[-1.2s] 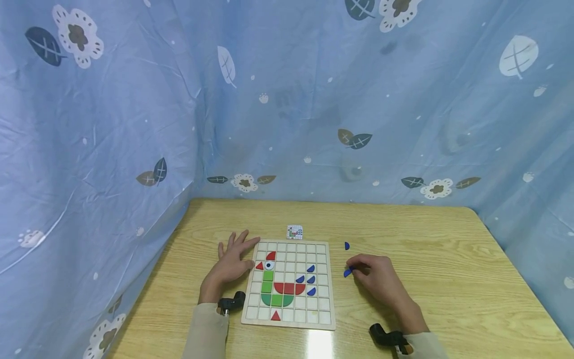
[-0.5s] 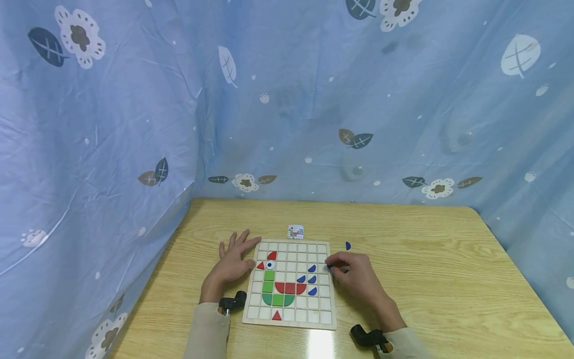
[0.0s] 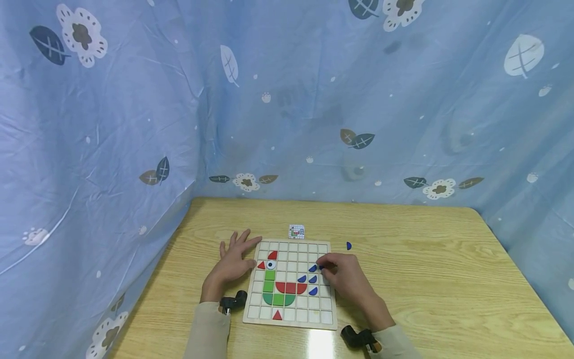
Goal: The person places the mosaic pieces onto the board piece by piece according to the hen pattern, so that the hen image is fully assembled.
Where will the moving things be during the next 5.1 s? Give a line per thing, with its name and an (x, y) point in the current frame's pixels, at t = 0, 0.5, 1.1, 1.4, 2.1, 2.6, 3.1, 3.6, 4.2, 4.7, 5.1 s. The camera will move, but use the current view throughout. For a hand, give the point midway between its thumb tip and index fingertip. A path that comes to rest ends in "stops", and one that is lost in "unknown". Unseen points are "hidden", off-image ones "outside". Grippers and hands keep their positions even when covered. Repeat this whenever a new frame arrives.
blue half-circle mosaic piece: (348, 274) (348, 274) (348, 274) (348, 274) (348, 273) (340, 270) (335, 272) (323, 278) stops
right hand: (321, 270) (324, 268) (345, 269) (351, 273) (353, 277) (341, 274) (338, 275) (325, 280) (323, 282) (341, 262) (343, 248)

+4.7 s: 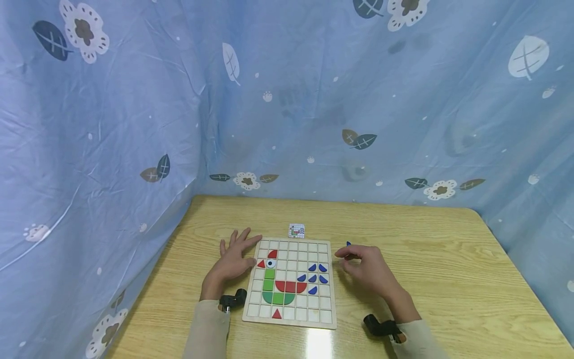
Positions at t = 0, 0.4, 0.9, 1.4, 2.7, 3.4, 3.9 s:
blue half-circle mosaic piece: (349, 243) (349, 243) (352, 250) (356, 262) (332, 280) (323, 291) (322, 292)
right hand: (341, 262) (343, 247) (349, 255) (359, 266) (332, 283) (325, 291) (325, 294)

